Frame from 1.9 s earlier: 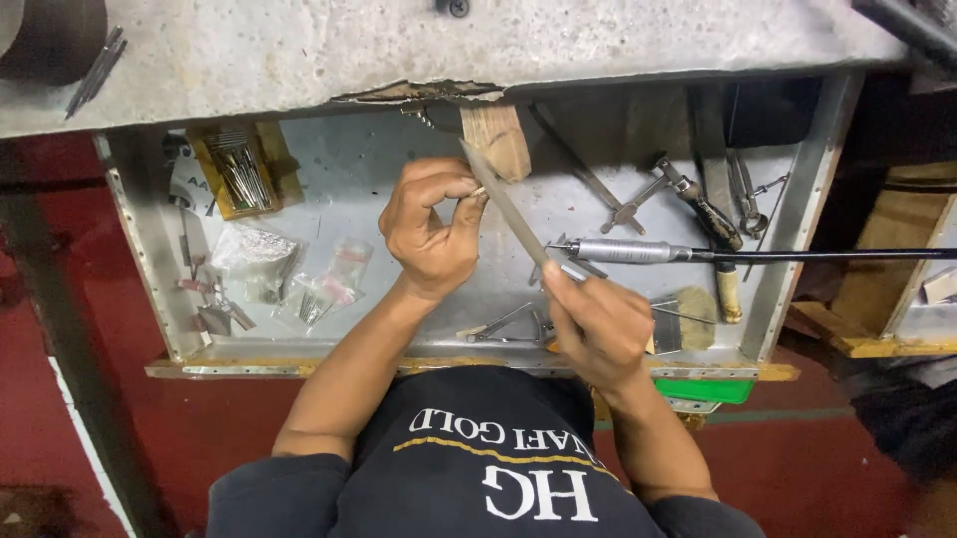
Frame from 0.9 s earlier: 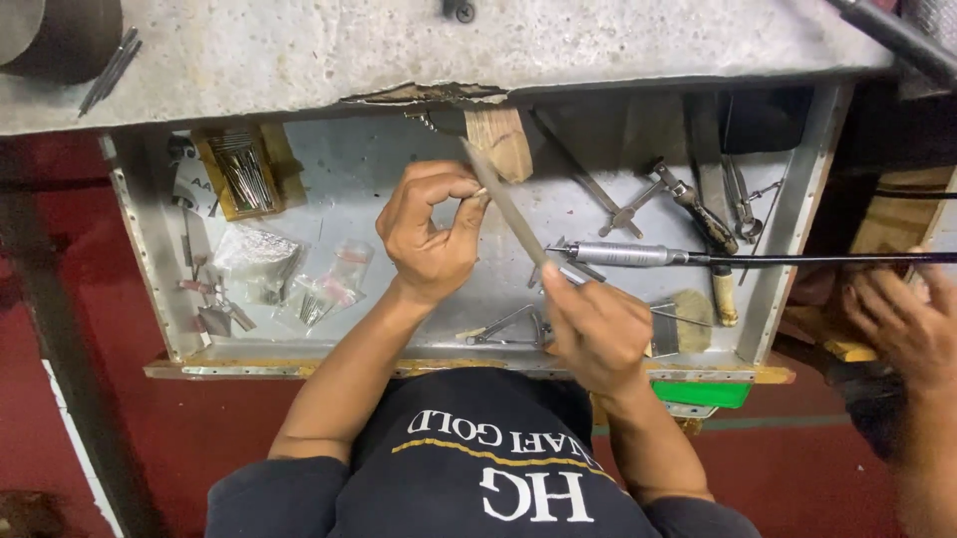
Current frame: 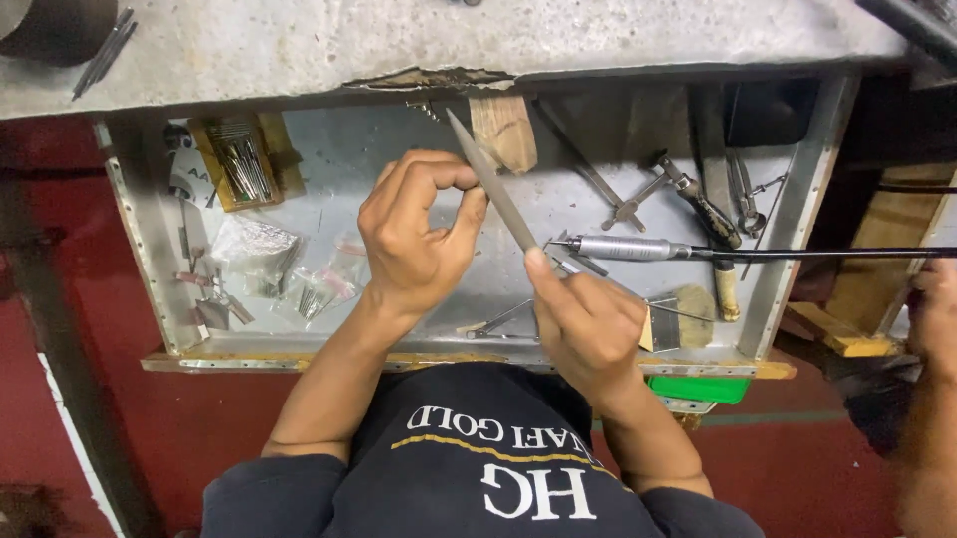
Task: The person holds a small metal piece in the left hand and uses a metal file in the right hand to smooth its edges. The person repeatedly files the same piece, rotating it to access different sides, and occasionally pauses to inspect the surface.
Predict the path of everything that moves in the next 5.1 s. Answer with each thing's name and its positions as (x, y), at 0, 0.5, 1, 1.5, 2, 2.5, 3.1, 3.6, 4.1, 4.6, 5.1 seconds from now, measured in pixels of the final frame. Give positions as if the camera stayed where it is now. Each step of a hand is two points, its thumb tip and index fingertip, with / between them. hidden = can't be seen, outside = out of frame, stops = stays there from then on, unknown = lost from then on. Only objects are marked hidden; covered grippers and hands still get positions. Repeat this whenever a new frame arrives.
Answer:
long tapered metal file: (499, 194) (528, 228) (505, 203) (522, 221) (506, 210) (521, 209) (549, 184) (590, 212) (598, 218) (600, 218) (604, 236)
small shiny metal ring: (478, 184) (486, 182) (480, 186) (483, 183) (477, 187) (485, 184) (523, 303) (532, 324) (533, 333) stops
left hand: (479, 176)/(473, 184) (482, 176)/(476, 187) (478, 176)/(475, 186) (482, 172)/(476, 181) (479, 176)/(473, 184) (483, 176)/(475, 186) (540, 312)/(529, 311) (542, 335)/(509, 328) (544, 343)/(488, 335) (546, 342)/(505, 331) (522, 337)/(526, 329)
right hand: (556, 267)/(529, 250) (562, 297)/(554, 285) (551, 275)/(534, 262) (564, 285)/(549, 270) (561, 281)/(538, 265) (575, 269)/(553, 262) (543, 269)/(557, 230) (548, 319)/(556, 293) (549, 327)/(560, 299) (551, 328)/(562, 300) (554, 325)/(561, 312)

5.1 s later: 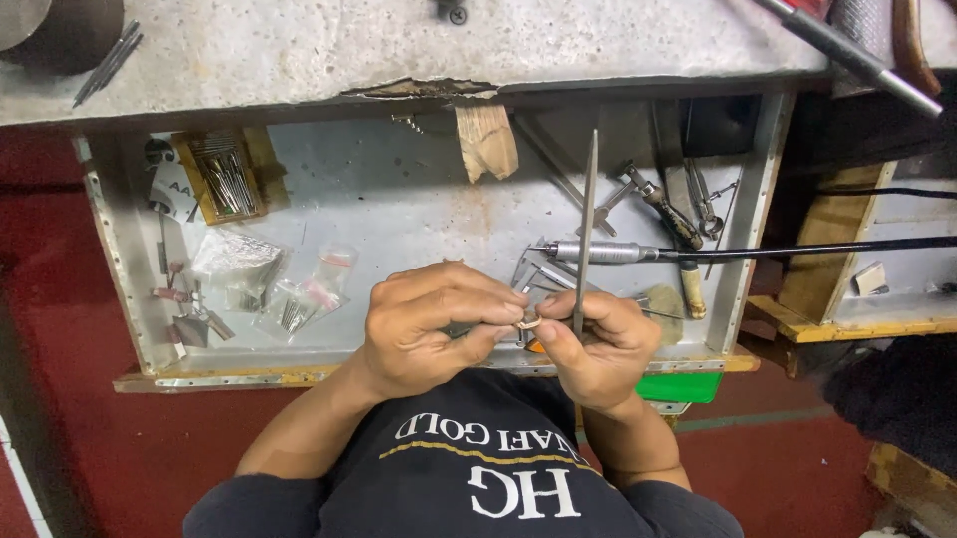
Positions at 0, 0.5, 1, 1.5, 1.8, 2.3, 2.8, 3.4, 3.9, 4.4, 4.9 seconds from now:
long tapered metal file: (586, 232) (581, 236) (584, 231) (530, 223) (520, 233) (517, 231) (502, 215) (509, 226) (510, 226) (490, 201) (503, 211)
small shiny metal ring: (528, 323) (528, 315) (525, 314) (496, 262) (469, 183) stops
left hand: (518, 320)/(522, 313) (515, 311)/(519, 296) (516, 310)/(523, 291) (494, 264)/(496, 246) (474, 189)/(463, 172) (474, 180)/(466, 169) stops
right hand: (543, 316)/(549, 305) (532, 321)/(544, 313) (526, 322)/(540, 306) (534, 296)/(549, 274) (548, 297)/(547, 286) (549, 296)/(545, 282) (537, 276)/(528, 263) (544, 279)/(538, 268) (542, 282)/(536, 266) (541, 262)/(522, 249) (550, 273)/(537, 253)

